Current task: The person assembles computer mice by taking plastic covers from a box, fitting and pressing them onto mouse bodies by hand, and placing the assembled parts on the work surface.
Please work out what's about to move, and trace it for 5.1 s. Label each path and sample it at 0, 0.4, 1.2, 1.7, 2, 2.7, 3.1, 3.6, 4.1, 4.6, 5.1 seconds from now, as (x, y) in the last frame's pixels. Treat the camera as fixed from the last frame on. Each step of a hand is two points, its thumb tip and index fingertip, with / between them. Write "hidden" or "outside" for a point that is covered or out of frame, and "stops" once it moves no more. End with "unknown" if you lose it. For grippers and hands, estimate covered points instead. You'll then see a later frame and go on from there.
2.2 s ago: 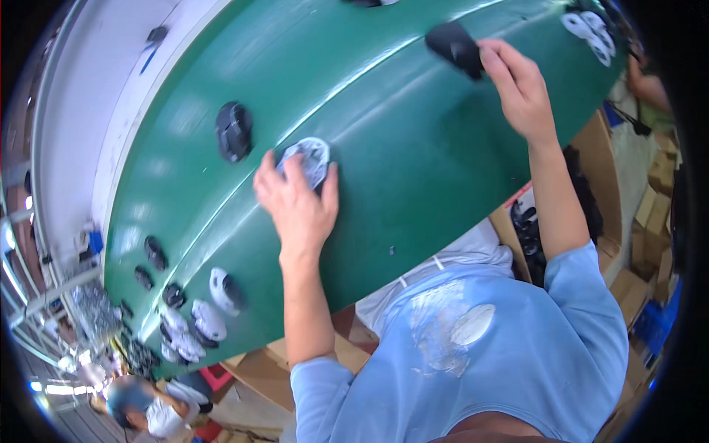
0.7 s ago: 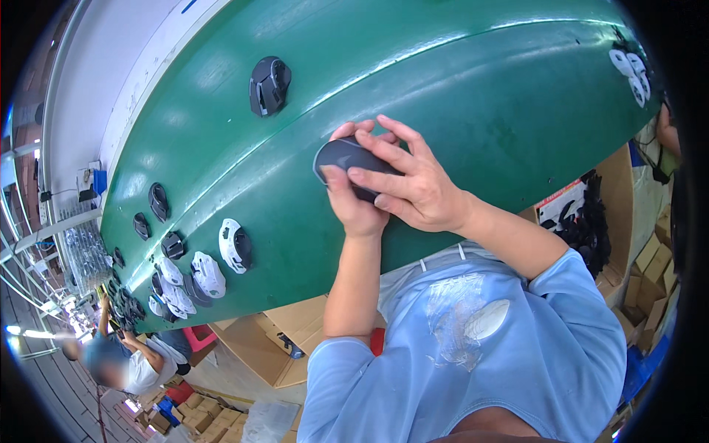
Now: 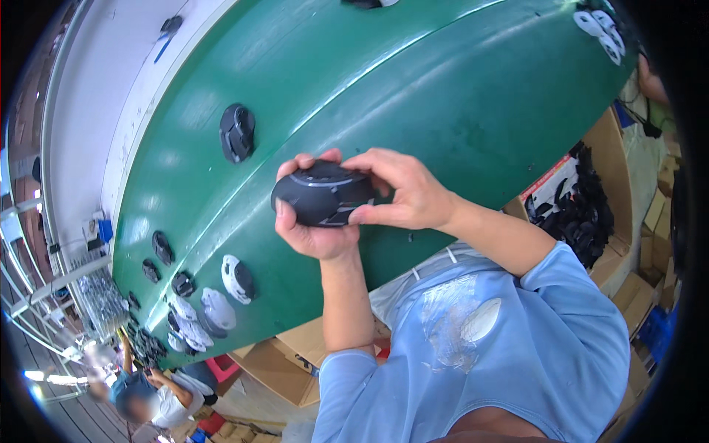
white mouse body: (326, 190) (325, 191) (303, 66) (297, 9) stops
black mouse top cover: (323, 196) (324, 194) (298, 68) (299, 20) stops
bunch of black plastic covers: (311, 365) (311, 365) (311, 365) (311, 365) (311, 365) (311, 365) (334, 338) (345, 327) (350, 326) (345, 331) (327, 348)
left hand: (280, 213)/(297, 161) (281, 205)/(301, 156) (263, 134)/(250, 129) (352, 250)/(336, 240) (373, 245)/(346, 234) (281, 353)/(280, 359) (307, 340)/(316, 353) (314, 335)/(334, 334) (316, 341)/(348, 327) (318, 343)/(341, 322) (304, 365)/(313, 344)
right hand: (359, 227)/(348, 166) (354, 221)/(341, 171) (298, 48)/(300, 41) (356, 145)/(345, 120) (372, 116)/(358, 102) (301, 358)/(289, 352) (288, 338)/(275, 326) (317, 326)/(314, 311) (313, 343)/(332, 322) (309, 356)/(336, 333) (295, 377)/(313, 352)

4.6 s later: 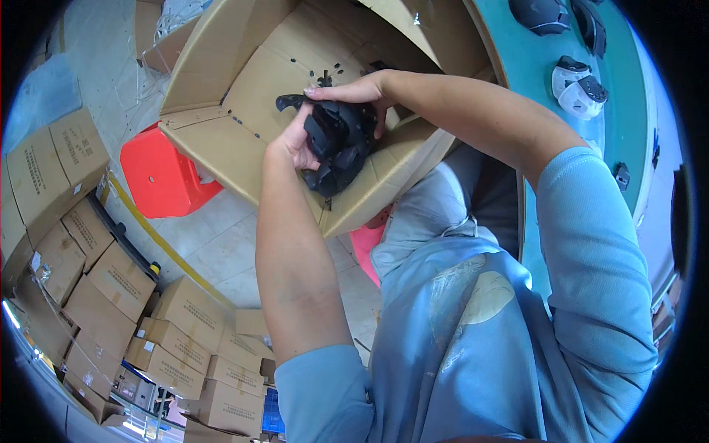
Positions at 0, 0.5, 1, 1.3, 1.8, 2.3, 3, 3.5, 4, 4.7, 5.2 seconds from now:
white mouse body: (613, 251) (613, 251) (613, 251) (613, 251) (613, 251) (613, 251) (624, 220) (614, 225) stops
black mouse top cover: (610, 251) (610, 251) (610, 251) (610, 251) (610, 251) (610, 251) (624, 209) (614, 225) stops
bunch of black plastic covers: (338, 138) (310, 115) (268, 40) (613, 62) (585, 294) (542, 303) stops
white mouse body: (598, 272) (598, 272) (598, 272) (598, 272) (598, 272) (598, 272) (598, 272) (598, 272) (607, 260) (582, 312) (583, 324)
small black side piece: hidden hidden hidden hidden hidden hidden hidden hidden hidden (468, 340) (558, 314)
left hand: (307, 89)/(343, 125) (265, 73)/(304, 80) unknown
right hand: (306, 90)/(325, 118) (269, 73)/(290, 85) outside unknown

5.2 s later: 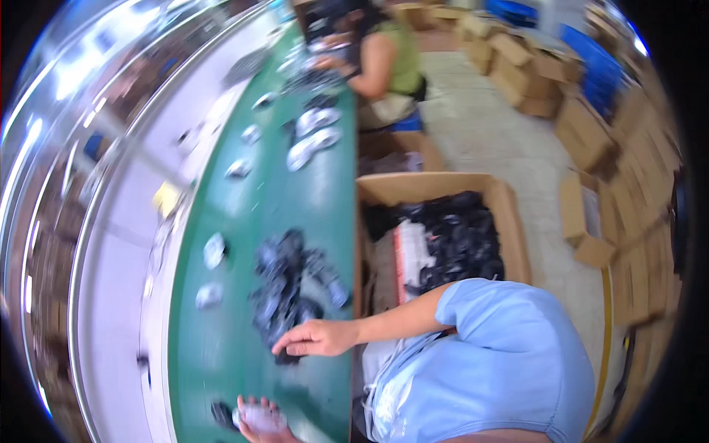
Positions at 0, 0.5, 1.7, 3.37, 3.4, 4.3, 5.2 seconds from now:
white mouse body: (261, 419) (238, 404) (258, 394) (253, 388) (254, 389) (252, 412) (258, 414)
small black side piece: (286, 357) (245, 396) (253, 381) (264, 396) (265, 398) hidden hidden
black mouse top cover: hidden hidden hidden (303, 348) (287, 365) (261, 407) (265, 416)
left hand: (238, 414)/(239, 391) (231, 413)/(238, 394) (246, 392)/(243, 387) (233, 400)/(243, 365) (236, 402)/(244, 367) (245, 421)/(239, 399) (243, 433)/(234, 408)
right hand: (294, 348)/(281, 345) (245, 389)/(236, 387) (257, 381)/(251, 378) (279, 346)/(265, 345) (266, 357)/(253, 356) (270, 407)/(247, 405) (272, 413)/(274, 412)

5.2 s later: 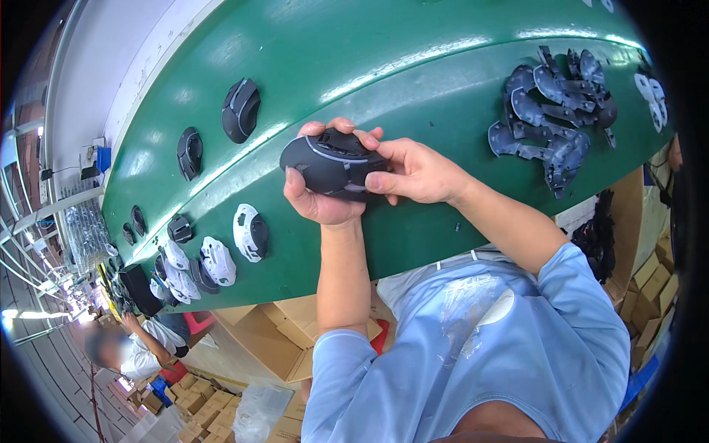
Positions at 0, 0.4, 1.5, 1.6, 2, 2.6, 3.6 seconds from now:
white mouse body: (331, 161) (334, 149) (273, 52) (273, 51) stops
black mouse top cover: (330, 165) (333, 154) (273, 52) (273, 51) stops
white mouse body: outside outside outside outside outside (418, 67) (414, 139)
small black side piece: hidden hidden hidden hidden hidden (540, 221) (410, 136)
left hand: (284, 179)/(317, 127) (285, 168)/(310, 116) (273, 16)/(244, 21) (352, 3)/outside (367, 0)/outside (376, 68)/(361, 49) (340, 118)/(385, 97)
right hand: (366, 187)/(351, 173) (361, 188)/(350, 134) (510, 281)/(511, 260) (571, 256)/(567, 244) (615, 224)/(611, 218) (538, 226)/(543, 228) (431, 145)/(422, 121)

